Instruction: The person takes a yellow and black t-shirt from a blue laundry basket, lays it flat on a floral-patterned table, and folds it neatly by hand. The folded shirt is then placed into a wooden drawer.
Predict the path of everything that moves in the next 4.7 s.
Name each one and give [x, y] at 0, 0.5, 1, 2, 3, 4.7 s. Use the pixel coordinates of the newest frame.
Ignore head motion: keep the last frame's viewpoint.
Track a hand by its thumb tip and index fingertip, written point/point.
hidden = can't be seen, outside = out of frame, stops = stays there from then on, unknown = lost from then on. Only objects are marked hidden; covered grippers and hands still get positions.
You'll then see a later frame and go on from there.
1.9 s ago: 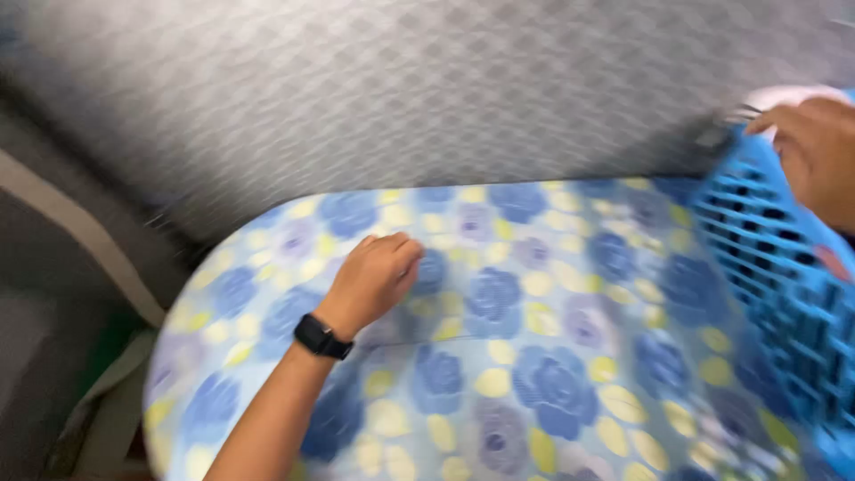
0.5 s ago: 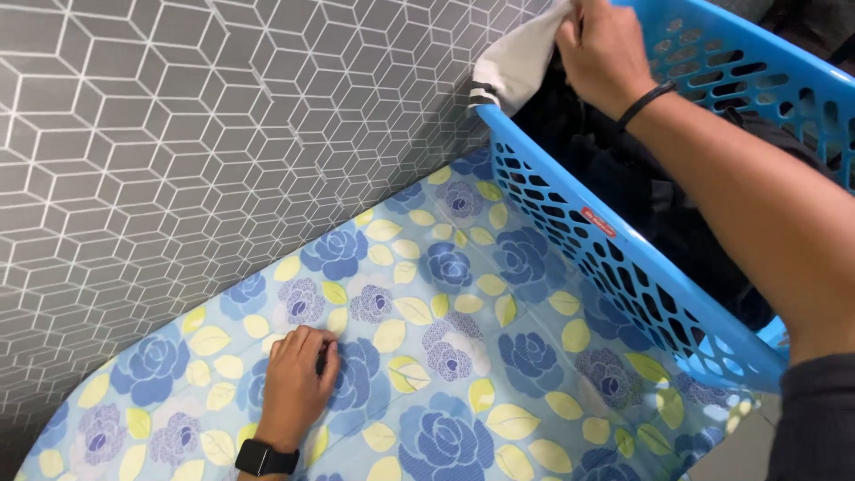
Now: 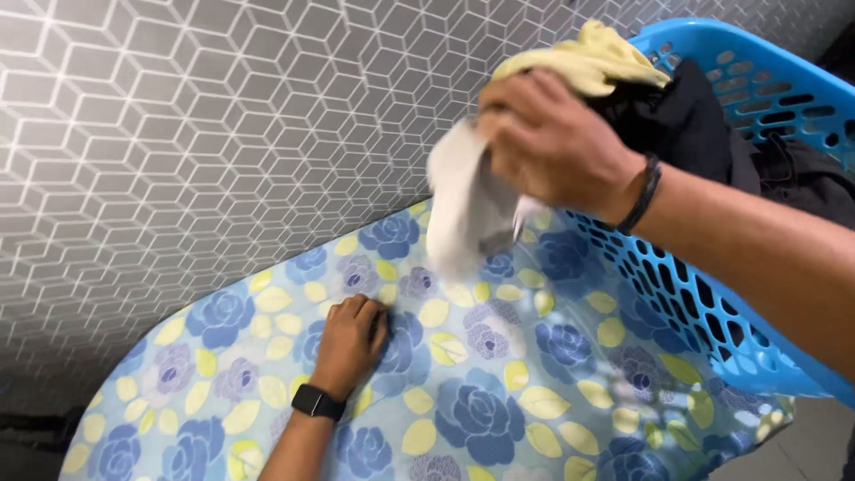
yellow and black t-shirt: [568, 114] [343, 301] [368, 298] [412, 278] [370, 314] [366, 297]
left hand: [386, 319]/[382, 316] [351, 296]/[343, 273] [287, 324]/[307, 317] [169, 303]/[172, 290] [407, 390]/[394, 391] [123, 364]/[111, 348]
right hand: [486, 146]/[486, 139] [214, 468]/[201, 480] [414, 235]/[407, 217] [628, 164]/[611, 119] [357, 224]/[361, 273] unknown

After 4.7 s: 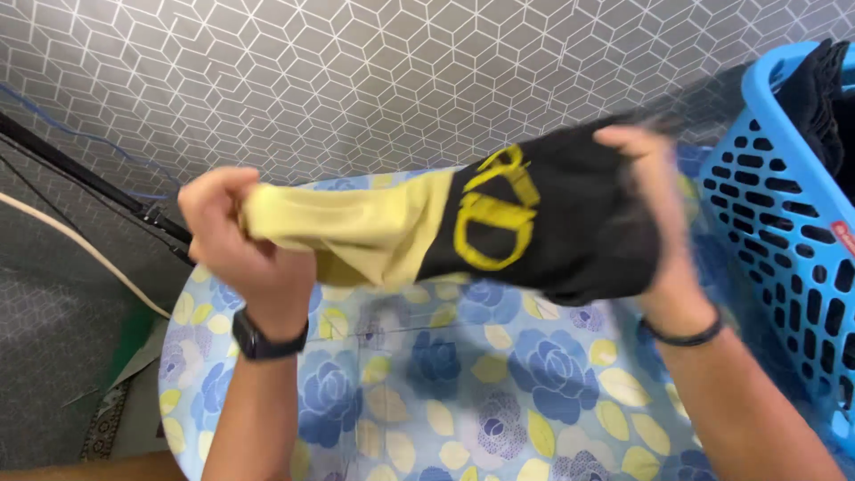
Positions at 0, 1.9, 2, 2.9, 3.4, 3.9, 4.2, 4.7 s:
yellow and black t-shirt: [448, 224] [476, 357] [471, 358] [461, 342] [461, 327] stops

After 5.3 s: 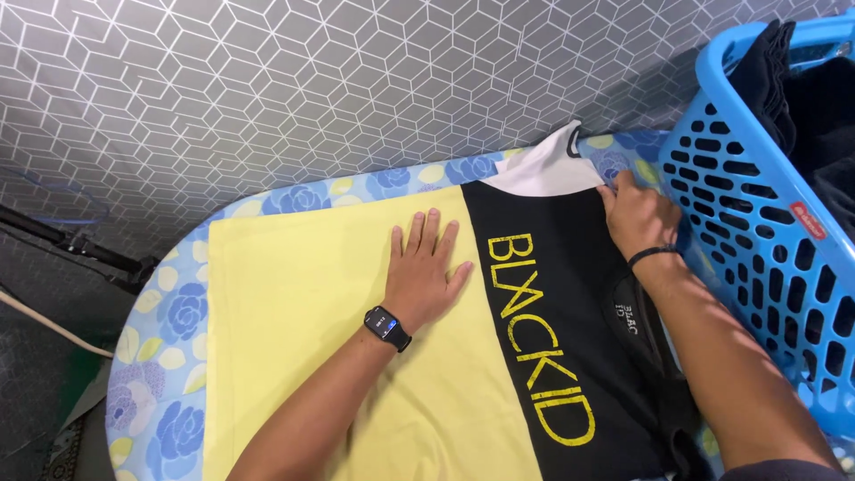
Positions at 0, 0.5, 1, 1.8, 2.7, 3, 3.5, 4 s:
yellow and black t-shirt: [434, 341] [438, 341] [433, 327] [440, 339] [467, 347] [459, 373] [455, 385] [461, 378]
left hand: [471, 263]/[455, 223] [472, 262]/[457, 223] [494, 149]/[496, 145] [435, 191]/[433, 185] [273, 256]/[271, 249] [233, 300]/[241, 293] [201, 376]/[221, 361] [313, 333]/[327, 307]
right hand: [600, 192]/[622, 191] [566, 149]/[588, 144] [575, 172]/[570, 151] [568, 159]/[572, 146] [608, 159]/[613, 143] [663, 192]/[664, 181] [676, 242]/[673, 233] [679, 277]/[669, 254]

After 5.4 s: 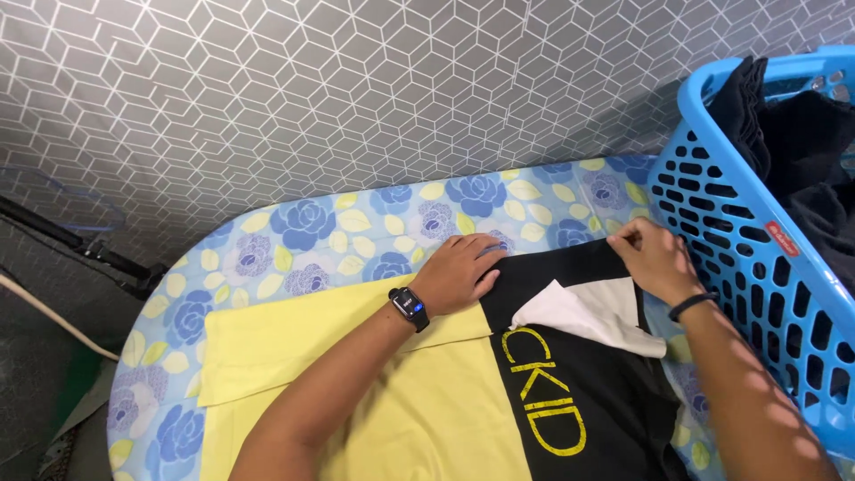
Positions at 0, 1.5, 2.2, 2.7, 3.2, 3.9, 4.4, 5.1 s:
yellow and black t-shirt: [438, 377] [432, 328] [428, 331] [429, 336] [426, 334] [411, 334] stops
left hand: [497, 273]/[498, 254] [226, 207]/[213, 233] [406, 241]/[391, 214] [289, 260]/[270, 236] [337, 263]/[329, 232] [509, 286]/[514, 270] [507, 284]/[525, 262] [514, 276]/[523, 265]
right hand: [609, 242]/[618, 241] [589, 172]/[588, 169] [433, 245]/[431, 210] [425, 260]/[423, 220] [527, 261]/[540, 235] [548, 299]/[545, 285] [567, 295]/[573, 286] [579, 267]/[583, 256]

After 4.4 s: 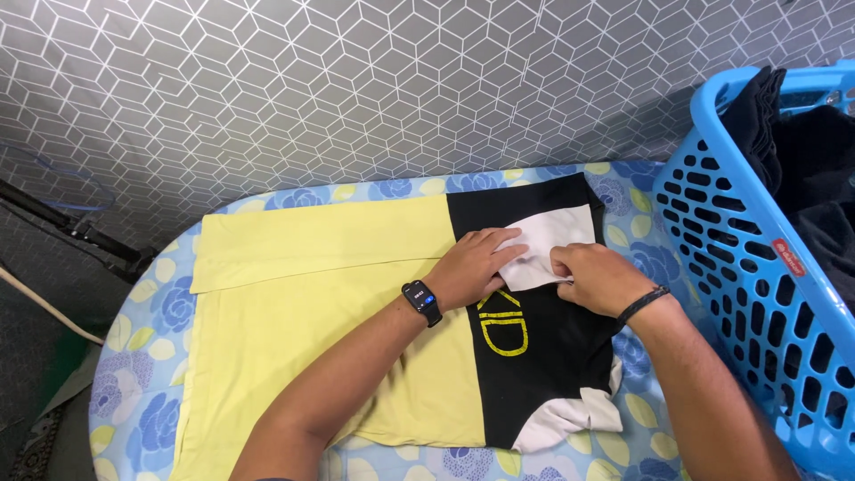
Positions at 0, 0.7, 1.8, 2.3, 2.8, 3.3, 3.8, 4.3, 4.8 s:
yellow and black t-shirt: [403, 323] [404, 318] [408, 318] [408, 317] [413, 312] [413, 308] [413, 310] [410, 311] [419, 308]
left hand: [503, 276]/[522, 255] [510, 268]/[520, 258] [486, 231]/[501, 197] [489, 234]/[494, 202] [500, 243]/[515, 205] [507, 260]/[512, 213] [511, 254]/[519, 242] [500, 268]/[512, 242] [309, 260]/[313, 251]
right hand: [562, 289]/[569, 280] [576, 262]/[581, 250] [552, 214]/[551, 203] [572, 203]/[560, 180] [586, 209]/[587, 173] [598, 244]/[582, 211] [616, 246]/[605, 220] [606, 265]/[584, 247] [584, 262]/[578, 245]

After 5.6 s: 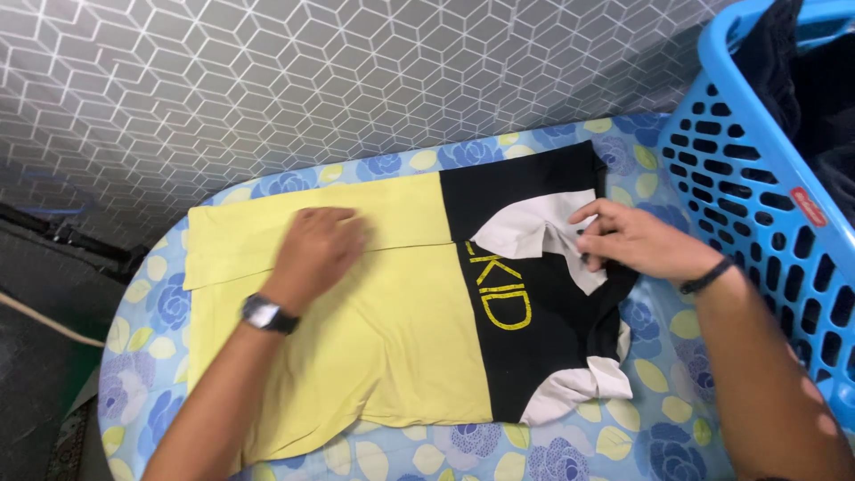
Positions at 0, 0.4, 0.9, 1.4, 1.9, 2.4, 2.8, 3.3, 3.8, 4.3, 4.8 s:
yellow and black t-shirt: [412, 297] [402, 305] [404, 307] [412, 315] [412, 311] [410, 312] [395, 305] [399, 296] [401, 299] [399, 297] [398, 304]
left hand: [364, 239]/[364, 229] [529, 186]/[533, 164] [453, 192]/[467, 163] [369, 210]/[375, 183] [210, 227]/[207, 215] [253, 218]/[250, 200] [500, 275]/[511, 243] [500, 278]/[509, 263] [495, 281]/[505, 267] [493, 250]/[498, 238] [475, 195]/[487, 171]
right hand: [579, 241]/[569, 228] [558, 172]/[552, 159] [535, 188]/[551, 152] [462, 209]/[458, 177] [521, 181]/[528, 151] [539, 198]/[547, 171] [553, 284]/[566, 240] [589, 280]/[576, 251] [586, 311]/[581, 289] [595, 267]/[592, 256] [573, 174]/[580, 152]

